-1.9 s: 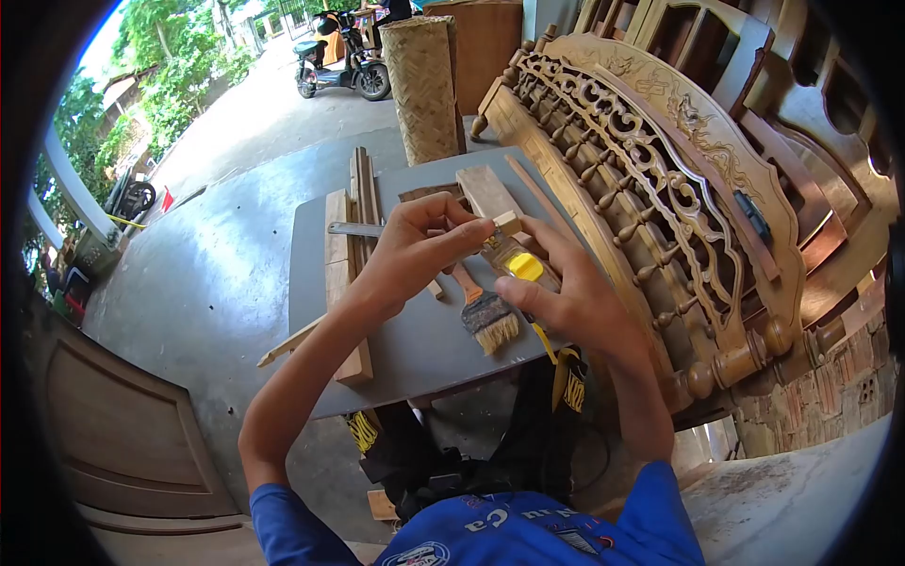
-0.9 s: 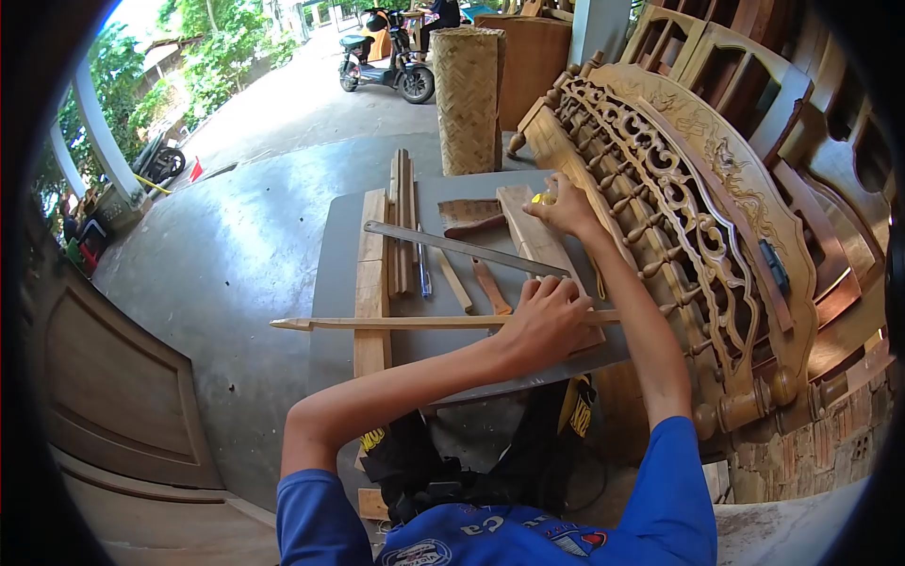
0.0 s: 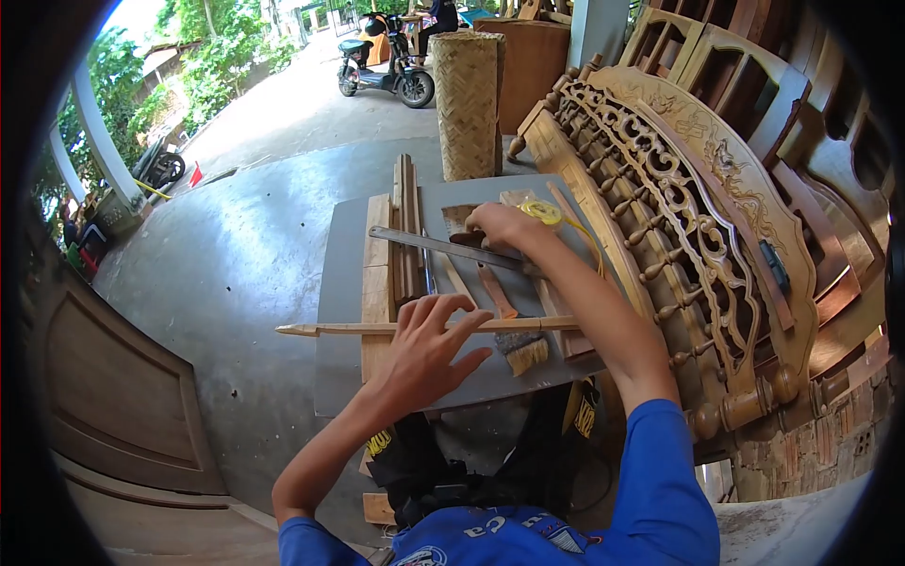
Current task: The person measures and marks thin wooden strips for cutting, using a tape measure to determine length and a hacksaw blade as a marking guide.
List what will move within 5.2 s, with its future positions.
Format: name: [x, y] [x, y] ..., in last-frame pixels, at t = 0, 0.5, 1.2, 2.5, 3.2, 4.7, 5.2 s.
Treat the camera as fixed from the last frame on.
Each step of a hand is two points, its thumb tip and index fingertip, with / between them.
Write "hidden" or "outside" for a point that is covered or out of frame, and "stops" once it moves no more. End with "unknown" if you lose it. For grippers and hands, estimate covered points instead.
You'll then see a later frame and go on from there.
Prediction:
long pointed wooden strip: [445, 327] [455, 325] [455, 325] [492, 288] [398, 122] [399, 270] [625, 166]
folded brown sandpaper: [464, 225] [491, 279] [444, 419] [376, 290] [316, 282] [215, 235] [303, 273]
left hand: [485, 355]/[488, 315] [362, 355]/[339, 308] [438, 469]/[425, 401] [429, 339]/[416, 260] [377, 278]/[347, 228] [236, 247]/[231, 220] [305, 264]/[312, 252]
right hand: [489, 242]/[478, 233] [505, 313]/[513, 307] [440, 431]/[433, 411] [800, 287]/[771, 265] outside [525, 378]/[509, 357] [593, 248]/[582, 250]

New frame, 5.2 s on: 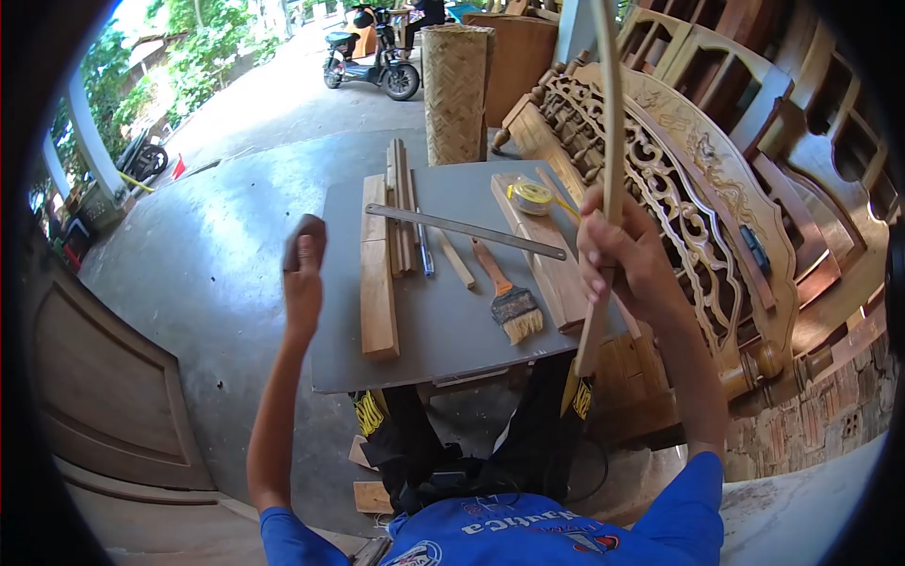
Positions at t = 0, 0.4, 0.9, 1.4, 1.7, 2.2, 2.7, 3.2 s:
long pointed wooden strip: [614, 149] [552, 196] [539, 115] [568, 106] [593, 106] [569, 98] [522, 166] [558, 132]
folded brown sandpaper: [305, 242] [340, 230] [360, 241] [508, 188] [516, 201] [510, 168] [478, 225] [481, 231]
left hand: [305, 236]/[311, 226] [348, 229]/[344, 201] [372, 246]/[368, 210] [549, 210]/[544, 158] [532, 215]/[549, 191] [595, 242]/[525, 102] [527, 284]/[458, 187] [537, 279]/[486, 195]
right hand: [593, 207]/[583, 210] [579, 12]/[532, 25] outside outside unknown

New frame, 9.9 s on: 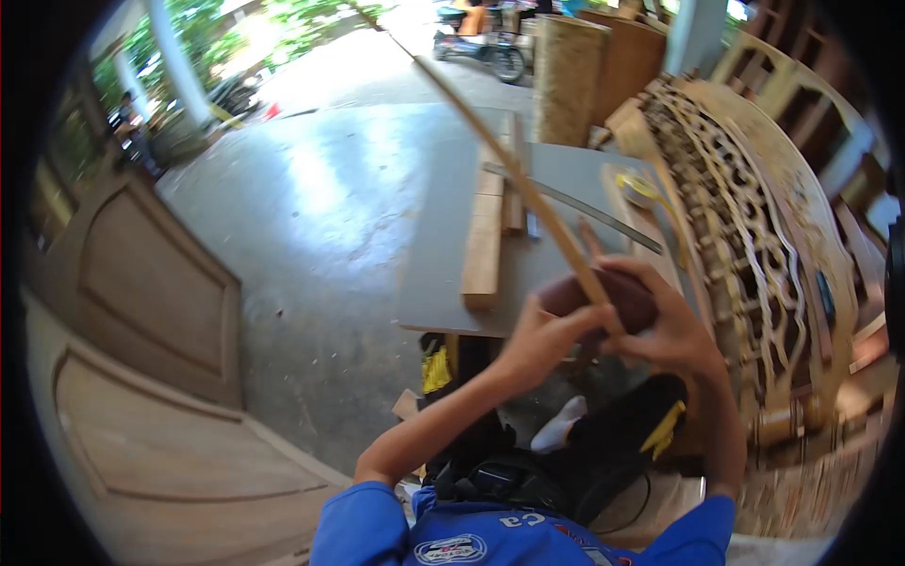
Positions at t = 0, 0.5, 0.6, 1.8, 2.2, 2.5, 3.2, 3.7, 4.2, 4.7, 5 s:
long pointed wooden strip: [516, 177] [498, 255] [493, 239] [593, 258] [587, 256] [583, 253] [570, 253] [570, 253] [590, 248] stops
folded brown sandpaper: [601, 299] [697, 310] [699, 299] [701, 249] [701, 257] [713, 247] [710, 251] [695, 259] [706, 243] [704, 237] [688, 247]
left hand: [608, 311]/[612, 287] [507, 278]/[502, 209] [470, 255]/[450, 210] [551, 263]/[535, 264] [558, 256]/[538, 267] [557, 254]/[536, 267] [552, 257]/[531, 266] [556, 254]/[537, 266] [562, 254]/[546, 262] [565, 265]/[561, 261] [569, 259]/[561, 261]
right hand: [608, 344]/[607, 263] [709, 330]/[701, 287] [715, 319]/[708, 278] [698, 272]/[709, 239] [702, 284]/[700, 237] [707, 278]/[708, 233] [708, 271]/[700, 232] [706, 275]/[708, 239] [707, 269]/[711, 231] [697, 265]/[702, 229] [700, 264]/[702, 229]

